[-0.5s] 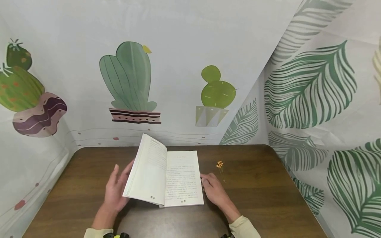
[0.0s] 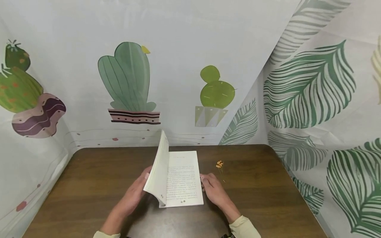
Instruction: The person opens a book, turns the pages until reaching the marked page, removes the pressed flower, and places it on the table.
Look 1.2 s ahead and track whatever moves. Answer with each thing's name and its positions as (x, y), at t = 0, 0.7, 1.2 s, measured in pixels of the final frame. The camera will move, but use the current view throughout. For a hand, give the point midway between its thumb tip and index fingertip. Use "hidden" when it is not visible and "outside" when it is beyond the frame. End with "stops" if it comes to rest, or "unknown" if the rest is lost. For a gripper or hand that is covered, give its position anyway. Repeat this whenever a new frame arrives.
left hand: (153, 171) (179, 196) (177, 198)

